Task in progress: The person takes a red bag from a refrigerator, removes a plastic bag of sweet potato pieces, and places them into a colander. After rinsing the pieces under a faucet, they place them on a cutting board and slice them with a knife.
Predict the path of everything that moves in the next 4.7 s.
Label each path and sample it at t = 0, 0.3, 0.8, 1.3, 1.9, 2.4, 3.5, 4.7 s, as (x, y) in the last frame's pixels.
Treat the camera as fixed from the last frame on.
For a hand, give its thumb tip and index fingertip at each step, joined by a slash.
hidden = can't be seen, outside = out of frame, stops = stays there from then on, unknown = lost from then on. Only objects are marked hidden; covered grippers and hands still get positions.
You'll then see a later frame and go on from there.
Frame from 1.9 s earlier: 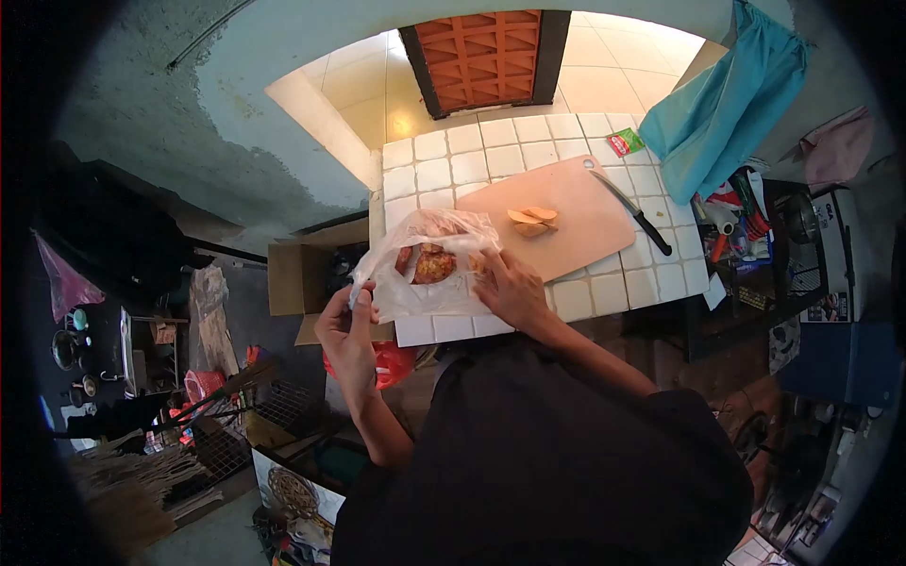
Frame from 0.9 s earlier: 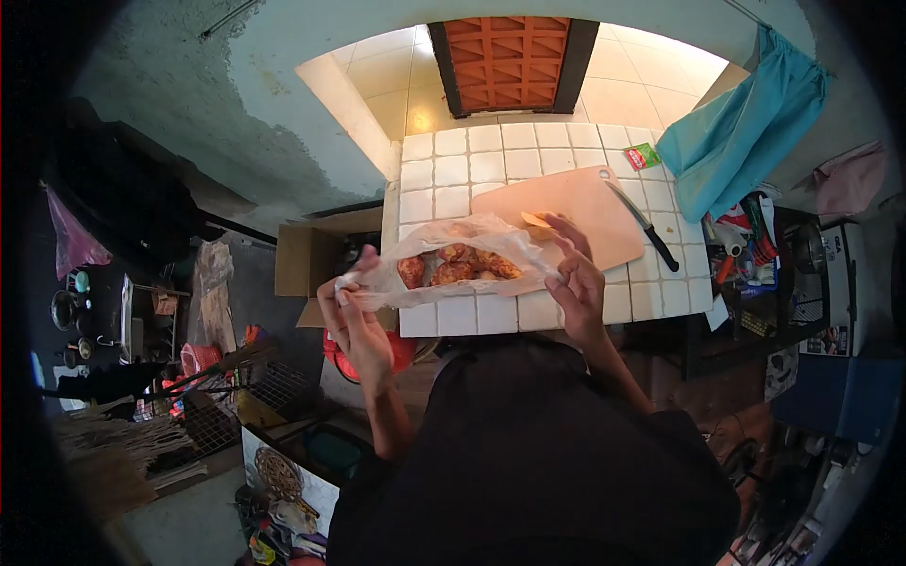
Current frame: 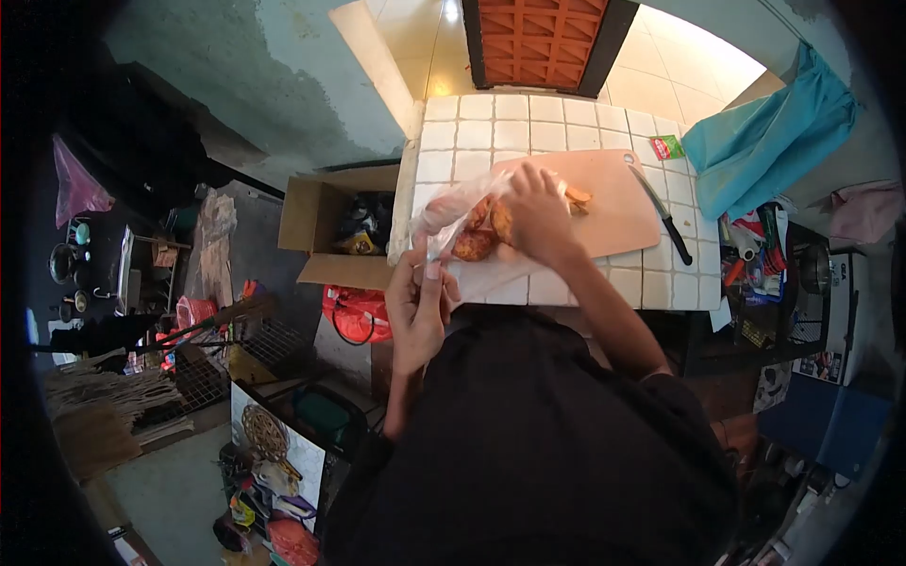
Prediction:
clear plastic bag of sweet potato scraps: (474, 229) (476, 220) (467, 228) (461, 242) (459, 249) (465, 239) (453, 228) (463, 228)
left hand: (432, 265)/(443, 262) (449, 271)/(432, 235) (483, 304)/(465, 261) (409, 292)/(381, 242) (386, 286)/(357, 240) (427, 291)/(397, 230) (429, 277)/(407, 222) (410, 283)/(393, 233)
right hand: (515, 209)/(506, 189) (496, 232)/(483, 216) (516, 246)/(502, 229) (543, 240)/(550, 219) (611, 189)/(610, 196) (464, 256)/(454, 242) (462, 218)/(462, 216) (475, 257)/(480, 252)

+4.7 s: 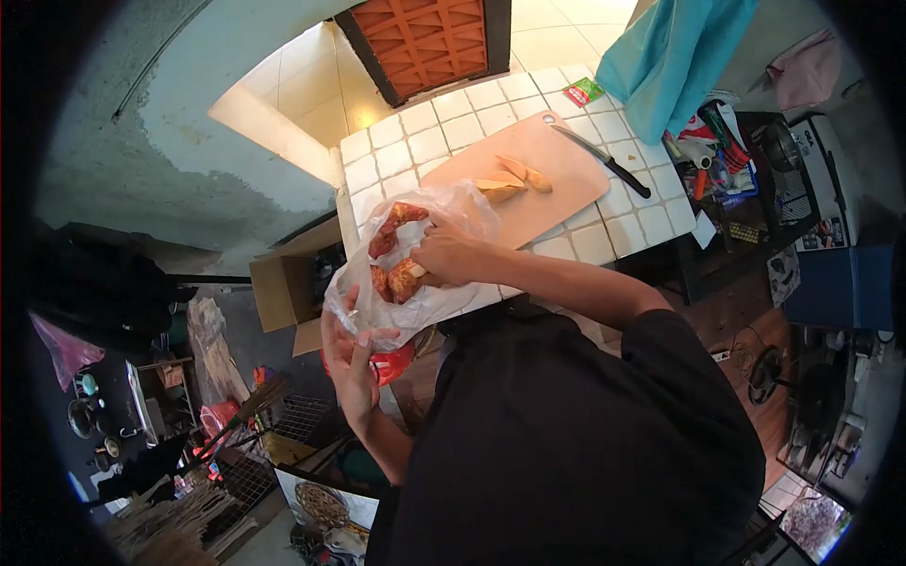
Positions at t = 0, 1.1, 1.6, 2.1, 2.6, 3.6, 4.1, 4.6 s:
clear plastic bag of sweet potato scraps: (403, 258) (391, 226) (406, 226) (429, 212) (429, 231) (351, 297) (361, 310) (348, 255)
left hand: (366, 333)/(339, 292) (348, 336)/(316, 303) (319, 324)/(318, 317) (334, 316)/(365, 323) (388, 266)/(398, 271) (411, 267)/(417, 275) (358, 302)/(359, 299) (319, 362)/(324, 355)
right hand: (430, 277)/(434, 270) (555, 181)/(558, 198) (453, 235)/(460, 222) (404, 300)/(387, 288) (412, 299)/(406, 282) (429, 279)/(428, 272) (406, 303)/(375, 272) (357, 249)/(357, 247)

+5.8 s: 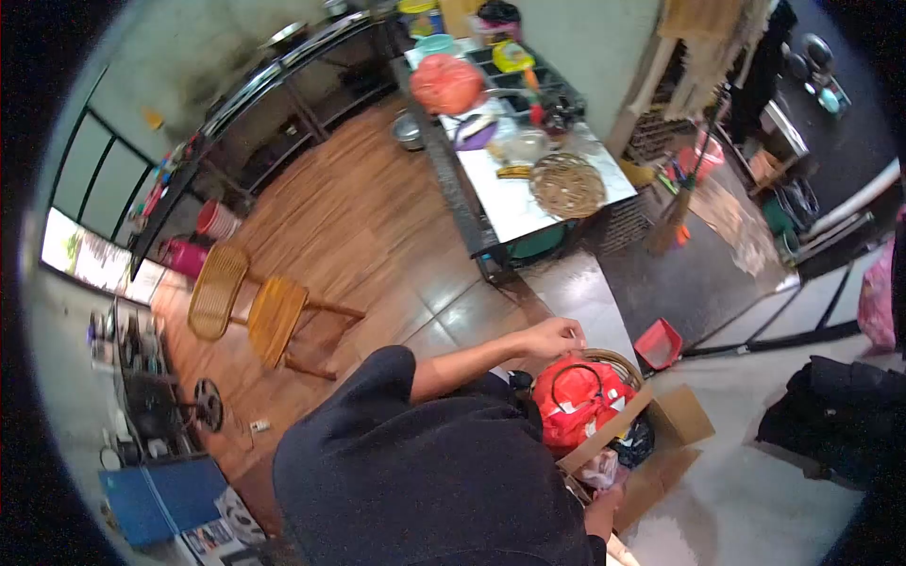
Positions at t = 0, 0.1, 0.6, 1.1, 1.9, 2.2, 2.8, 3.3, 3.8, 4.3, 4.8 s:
clear plastic bag of sweet potato scraps: (600, 468) (604, 463) (616, 459) stops
turquoise plastic colander: (435, 47) (435, 47) (435, 47) (435, 47) (435, 47) (435, 47) (435, 47) (424, 45) (359, 39) (300, 113) (286, 185)
left hand: (585, 344)/(582, 346) (544, 342)/(542, 346) (467, 370)/(470, 333) (341, 239)/(341, 214) (317, 133)/(321, 143) (308, 133)/(311, 140) (343, 49)/(348, 50) (345, 42)/(349, 45) (337, 54)/(351, 53) (309, 114)/(309, 119) (298, 180)/(297, 183)
right hand: (610, 496)/(614, 496) (625, 477)/(629, 480) (496, 325)/(492, 309) (358, 225)/(339, 228) (327, 118)/(321, 129) (349, 94)/(347, 99) (410, 61)/(406, 67) (429, 58)/(429, 62) (361, 61)/(357, 65) (292, 145)/(290, 150) (272, 219)/(277, 228)

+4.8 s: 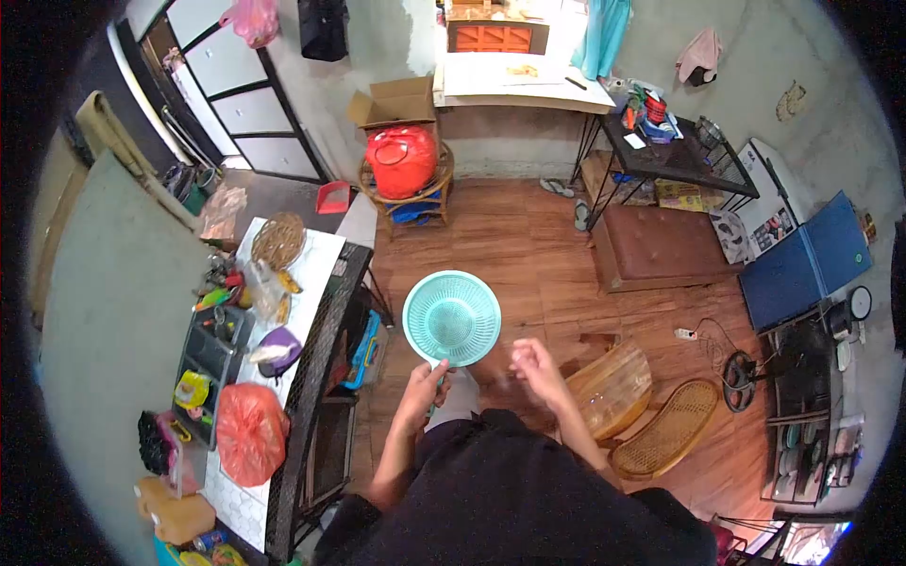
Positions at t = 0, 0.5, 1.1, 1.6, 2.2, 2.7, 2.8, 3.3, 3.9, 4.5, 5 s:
turquoise plastic colander: (452, 318) (466, 155) (481, 81) (477, 63) (483, 52) (482, 49) (482, 49) (475, 51) (397, 79) (286, 130) (251, 114)
bunch of peeled sweet potato pieces: (522, 69) (522, 69) (522, 69) (518, 68) (519, 47) (484, 60) (484, 62) (476, 64) (398, 91) (290, 142) (254, 127)
peeled sweet potato chunk: hidden hidden (534, 69) (534, 69) (534, 69) (534, 69) (534, 69) (515, 54) hidden hidden hidden
left hand: (445, 360)/(454, 373) (461, 195)/(463, 207) (477, 106)/(482, 116) (479, 83)/(482, 88) (482, 69)/(482, 78) (482, 67)/(484, 75) (482, 67)/(483, 75) (478, 69)/(481, 77) (413, 98)/(423, 102) (314, 138)/(324, 142) (246, 152)/(252, 151)
right hand: (516, 356)/(515, 346) (526, 218)/(522, 217) (538, 110)/(541, 111) (511, 73)/(514, 67) (516, 44)/(516, 48) (492, 52)/(491, 54) (496, 50)/(494, 52) (514, 55)/(511, 53) (430, 83)/(438, 88) (312, 143)/(312, 153) (268, 124)/(270, 129)

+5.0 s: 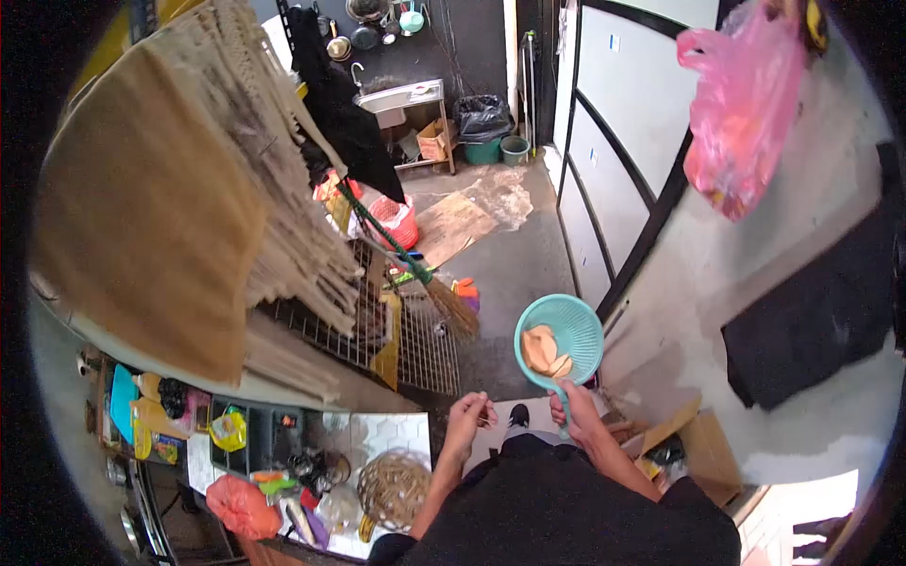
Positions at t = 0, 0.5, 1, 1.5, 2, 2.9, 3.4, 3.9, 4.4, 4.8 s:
turquoise plastic colander: (558, 341) (557, 215) (505, 138) (441, 115) (397, 106) (382, 79) (374, 77) (369, 81) stops
bunch of peeled sweet potato pieces: (544, 351) (548, 211) (499, 128) (443, 103) (397, 97) (381, 74) (371, 73) stops
left hand: (482, 394)/(490, 405) (501, 239)/(505, 247) (478, 145)/(483, 153) (441, 124)/(439, 129) (396, 112)/(393, 117) (364, 87)/(366, 92) (363, 86)/(366, 91) (360, 95)/(360, 99) (351, 83)/(352, 86) (353, 86)/(354, 88)
right hand: (560, 380)/(552, 393) (559, 240)/(549, 252) (510, 155)/(505, 161) (459, 117)/(458, 121) (410, 106)/(411, 109) (387, 81)/(388, 85) (375, 80)/(375, 83) (369, 84)/(368, 87) stops

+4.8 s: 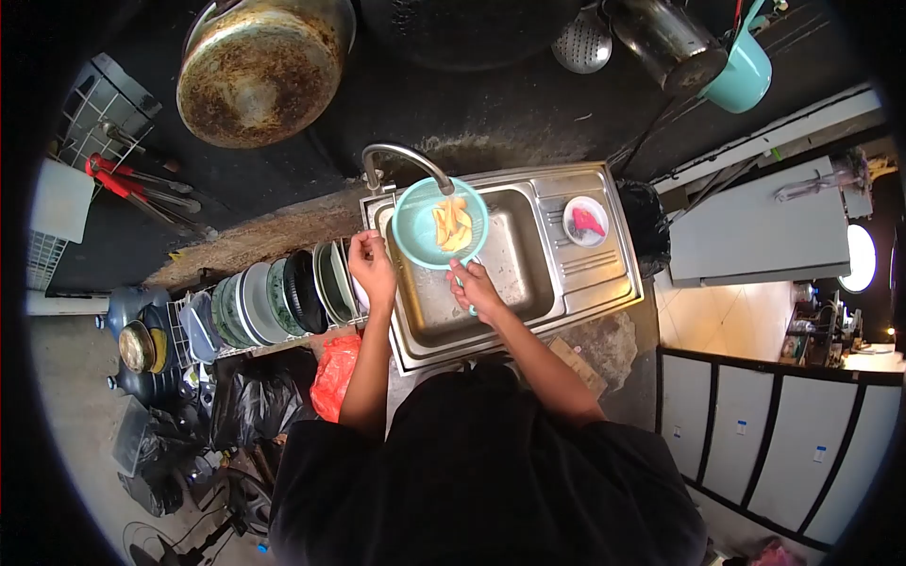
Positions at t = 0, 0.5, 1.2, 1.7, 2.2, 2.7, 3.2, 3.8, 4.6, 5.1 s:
turquoise plastic colander: (440, 224) (458, 225) (441, 227) (456, 225) (435, 245) (436, 236) (456, 228) (431, 252) (463, 213) (445, 225)
bunch of peeled sweet potato pieces: (452, 224) (446, 234) (452, 227) (447, 232) (431, 250) (455, 242) (453, 241) (452, 256) (449, 225) (443, 236)
left hand: (374, 232)/(377, 236) (396, 249)/(397, 244) (395, 259)/(403, 256) (393, 263)/(395, 267) (455, 260)/(459, 237) (461, 252)/(454, 234) (438, 244)/(427, 239) (453, 250)/(449, 235) (379, 257)/(381, 264) (379, 261)/(383, 264)
right hand: (456, 258)/(453, 276) (466, 259)/(461, 278) (457, 259)/(451, 282) (469, 258)/(458, 280) (456, 277)/(451, 298) (456, 273)/(452, 294) (473, 264)/(463, 284) (453, 287)/(445, 303) (465, 254)/(457, 275) (462, 261)/(457, 283)

